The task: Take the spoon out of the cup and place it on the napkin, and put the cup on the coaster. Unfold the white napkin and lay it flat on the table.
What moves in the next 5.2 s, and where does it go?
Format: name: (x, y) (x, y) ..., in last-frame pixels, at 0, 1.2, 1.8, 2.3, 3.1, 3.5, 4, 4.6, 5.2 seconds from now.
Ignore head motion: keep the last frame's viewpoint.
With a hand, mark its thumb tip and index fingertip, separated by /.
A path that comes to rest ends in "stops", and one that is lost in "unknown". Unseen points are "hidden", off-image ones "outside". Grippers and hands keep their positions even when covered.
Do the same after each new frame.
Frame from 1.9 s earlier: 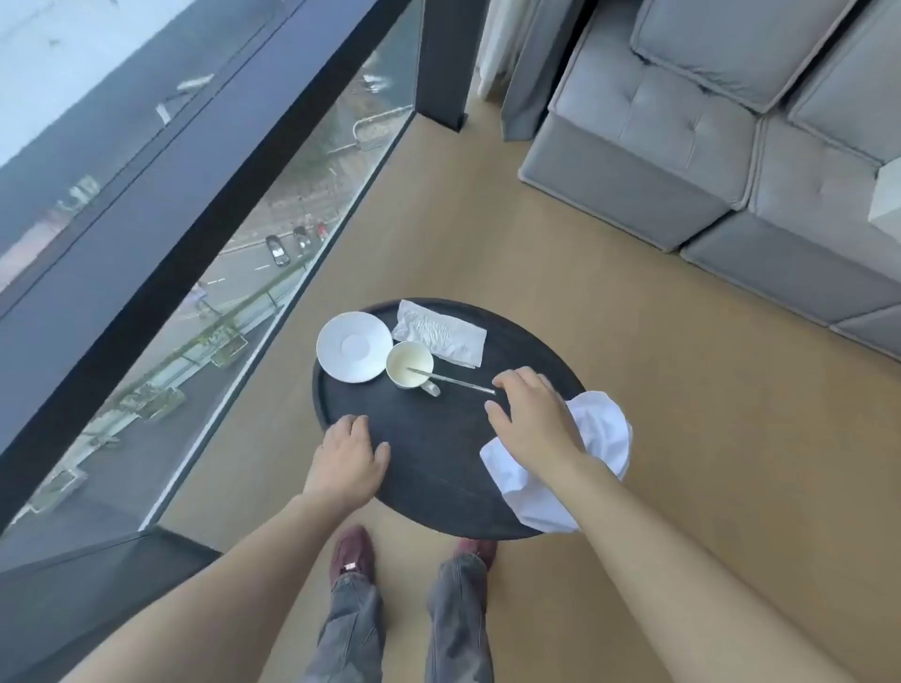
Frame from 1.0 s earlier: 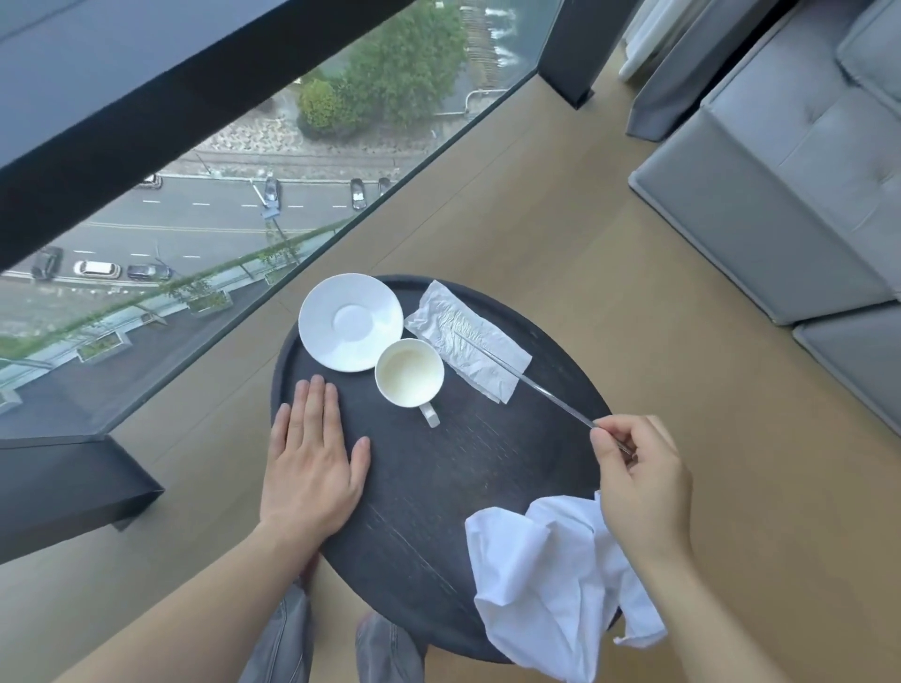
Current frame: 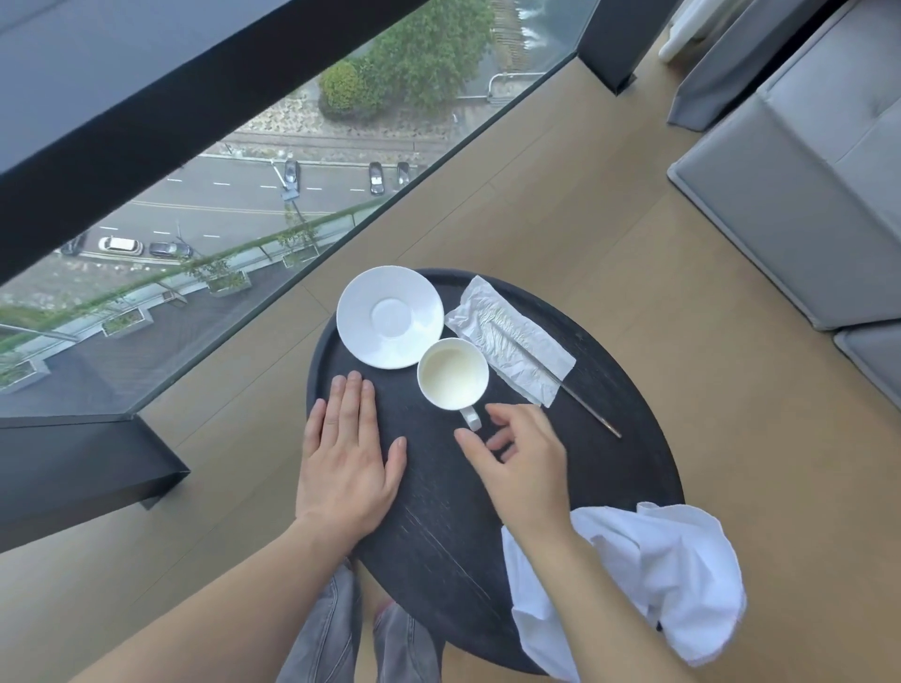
white cup with handle: (453, 375) (392, 306) stops
white cloth napkin: (641, 577) (641, 577) (641, 577) (641, 577) (658, 613) (689, 654) (666, 633) (680, 608) outside
left hand: (396, 434)/(359, 384) (390, 434)/(356, 385) (395, 436)/(361, 387) (441, 483)/(424, 439) outside/(617, 645) (582, 656)/(606, 670) (459, 605)/(492, 539) (504, 588)/(464, 595) unknown
right hand: (464, 432)/(482, 414) (415, 347)/(416, 350) (427, 369)/(446, 351) (653, 613)/(666, 601) (752, 663)/(763, 635) (820, 681)/(798, 663) (886, 609)/(876, 616) outside outside

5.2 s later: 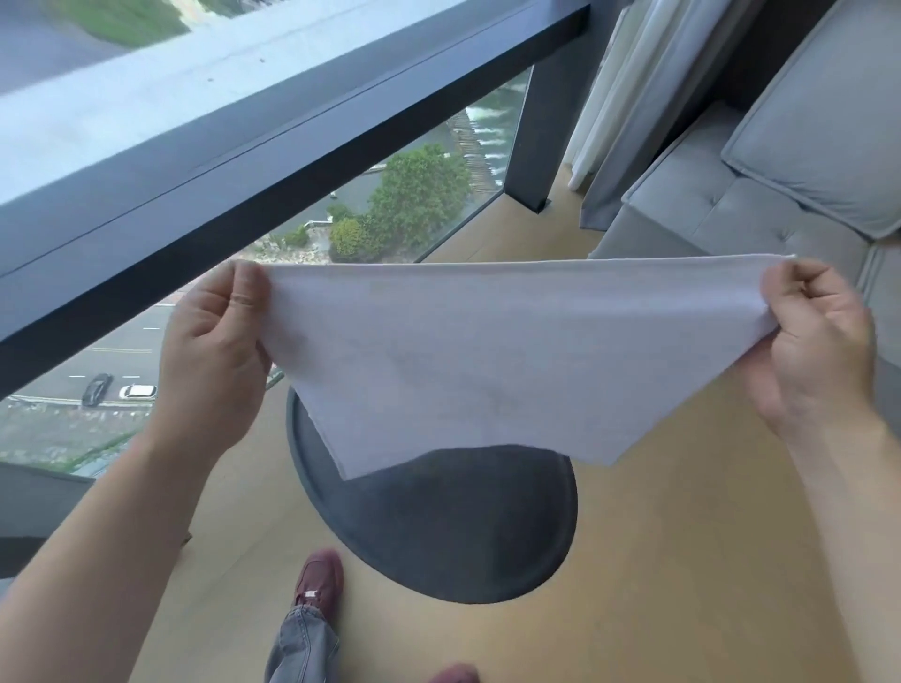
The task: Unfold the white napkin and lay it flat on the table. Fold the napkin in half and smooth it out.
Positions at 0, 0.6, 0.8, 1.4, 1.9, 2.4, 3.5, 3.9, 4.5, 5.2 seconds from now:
white cloth napkin: (500, 359) (434, 438) (428, 478) (438, 488) (437, 486) (446, 489) (446, 489) (463, 497) (472, 485) (411, 475)
left hand: (257, 260)/(278, 300) (213, 482)/(243, 503) (256, 523)/(274, 549) (297, 429)/(301, 453) (309, 411)/(306, 430) (423, 475)/(412, 441) (406, 478)/(384, 433) (483, 502)/(473, 455) (524, 392)/(520, 414) (365, 422)/(357, 434)
right hand: (765, 267)/(773, 273) (652, 452)/(643, 469) (598, 524)/(590, 535) (568, 433)/(564, 447) (556, 421)/(555, 439) (469, 472)/(471, 437) (558, 500)/(599, 490) (596, 504)/(592, 529) (536, 461)/(527, 450) (354, 524)/(352, 501)

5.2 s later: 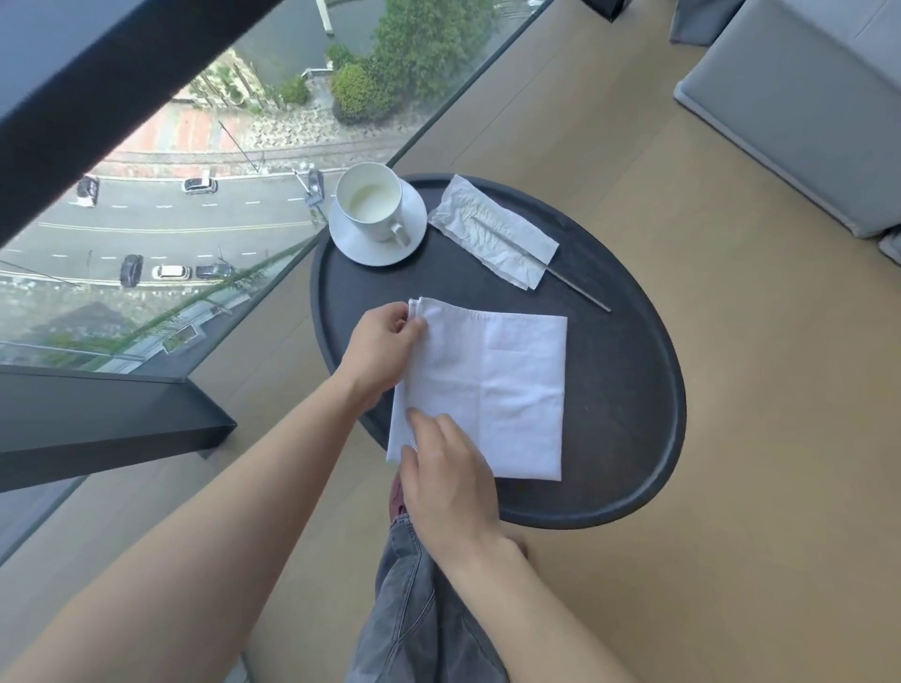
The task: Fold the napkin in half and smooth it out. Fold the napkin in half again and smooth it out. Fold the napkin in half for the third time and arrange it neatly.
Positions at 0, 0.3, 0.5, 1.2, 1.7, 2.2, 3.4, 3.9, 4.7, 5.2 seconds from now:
white cloth napkin: (481, 390) (481, 392) (482, 390) (482, 390) (482, 390) (508, 375) (481, 392) (485, 392) (485, 392) (493, 394)
left hand: (416, 322)/(409, 340) (410, 325)/(408, 326) (411, 338)/(396, 310) (476, 387)/(444, 335) (484, 340)/(501, 304) (462, 306)/(430, 301) (412, 350)/(407, 365) (426, 373)/(390, 328) (462, 405)/(456, 344) (479, 409)/(474, 351)
right hand: (415, 452)/(410, 423) (393, 455)/(398, 418) (448, 436)/(438, 409) (521, 382)/(556, 335) (546, 332)/(546, 319) (586, 334)/(598, 338) (570, 370)/(568, 389) (561, 392)/(570, 363) (535, 408)/(575, 370) (562, 408)/(561, 405)

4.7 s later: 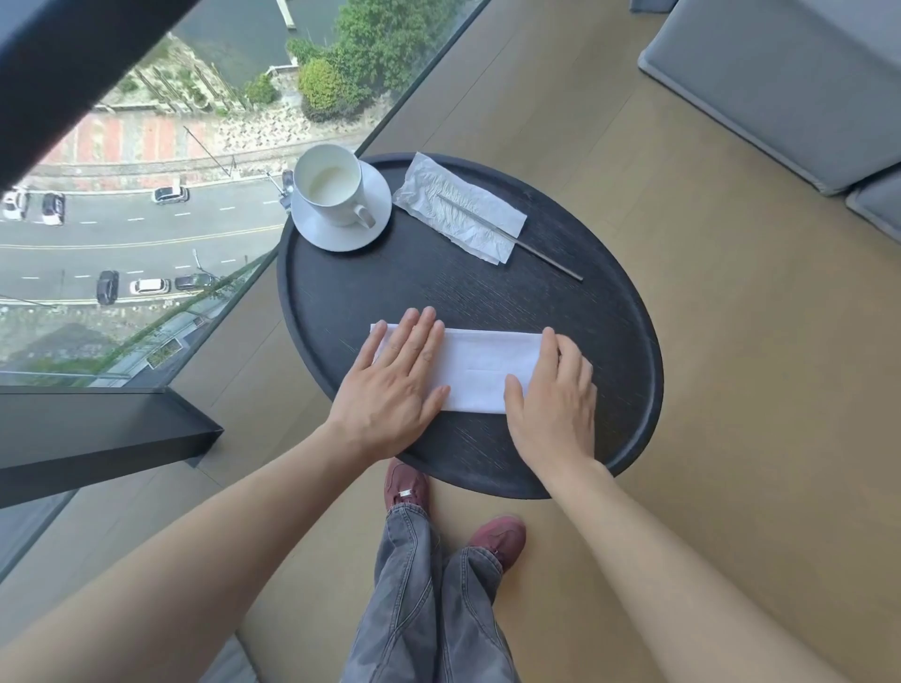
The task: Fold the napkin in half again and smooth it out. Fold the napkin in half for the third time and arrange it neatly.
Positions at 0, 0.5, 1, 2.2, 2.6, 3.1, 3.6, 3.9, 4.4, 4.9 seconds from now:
white cloth napkin: (465, 369) (469, 369) (529, 367) (476, 373) (482, 377) (485, 389) (456, 299) (425, 276) (415, 249) (415, 249)
left hand: (440, 383)/(429, 324) (458, 387)/(448, 330) (525, 392)/(509, 337) (461, 396)/(445, 339) (449, 371)/(445, 354) (462, 363)/(447, 354) (428, 257)/(424, 246) (395, 261)/(407, 256) (392, 293)/(409, 262) (408, 289)/(415, 239)
right hand: (512, 381)/(549, 339) (539, 378)/(538, 375) (595, 372)/(579, 360) (496, 387)/(504, 335) (507, 374)/(505, 350) (512, 364)/(513, 353) (494, 290)/(489, 276) (459, 274)/(461, 265) (433, 304)/(460, 268) (424, 294)/(457, 254)

